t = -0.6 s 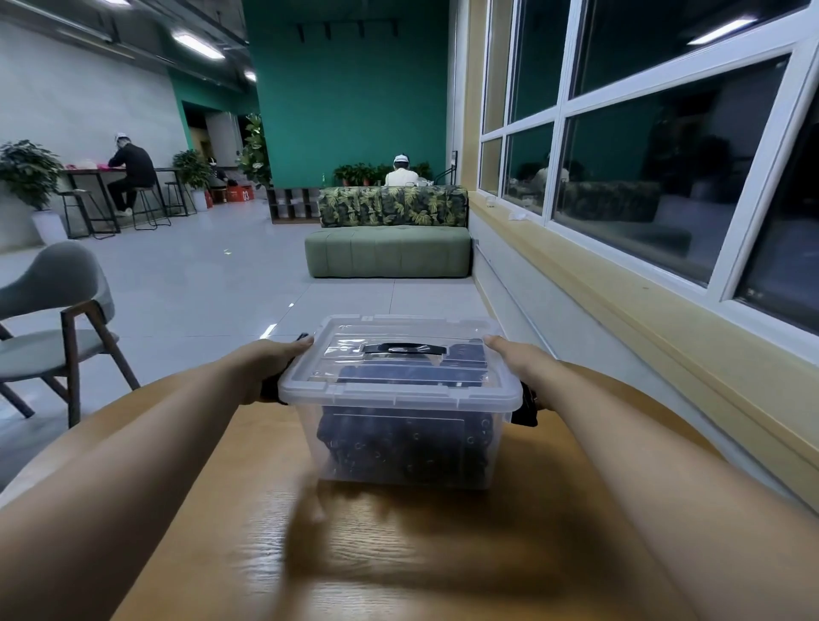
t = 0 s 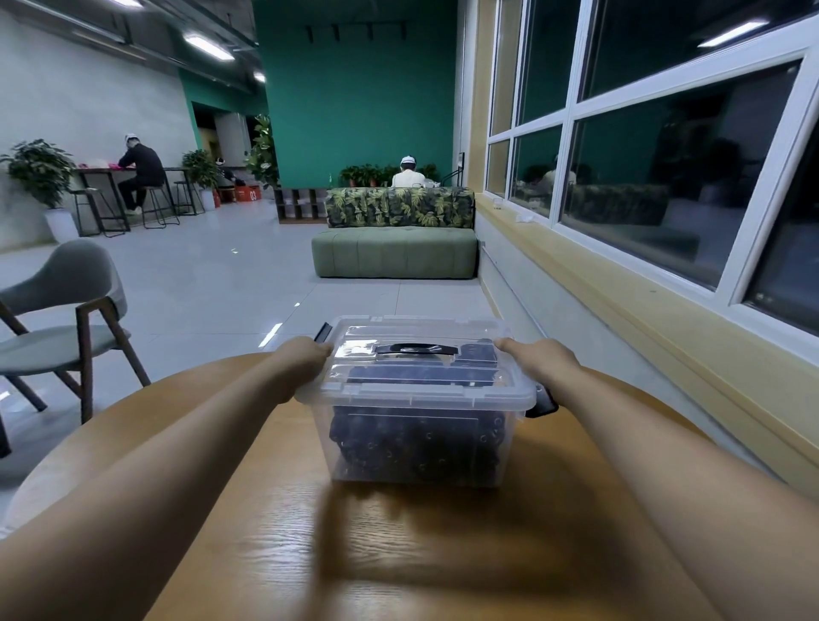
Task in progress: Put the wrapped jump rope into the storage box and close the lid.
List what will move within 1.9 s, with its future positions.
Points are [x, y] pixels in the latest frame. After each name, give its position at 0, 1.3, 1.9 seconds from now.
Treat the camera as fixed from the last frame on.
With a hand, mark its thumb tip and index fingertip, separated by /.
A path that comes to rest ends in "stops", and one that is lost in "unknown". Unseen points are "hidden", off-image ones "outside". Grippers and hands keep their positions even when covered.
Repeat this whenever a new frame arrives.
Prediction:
clear plastic storage box with lid: [416, 399] [417, 395] [421, 344]
left hand: [331, 342]/[324, 359] [404, 338]/[404, 319] [407, 327]/[407, 317]
right hand: [497, 338]/[520, 367] [437, 340]/[442, 315] [438, 324]/[441, 309]

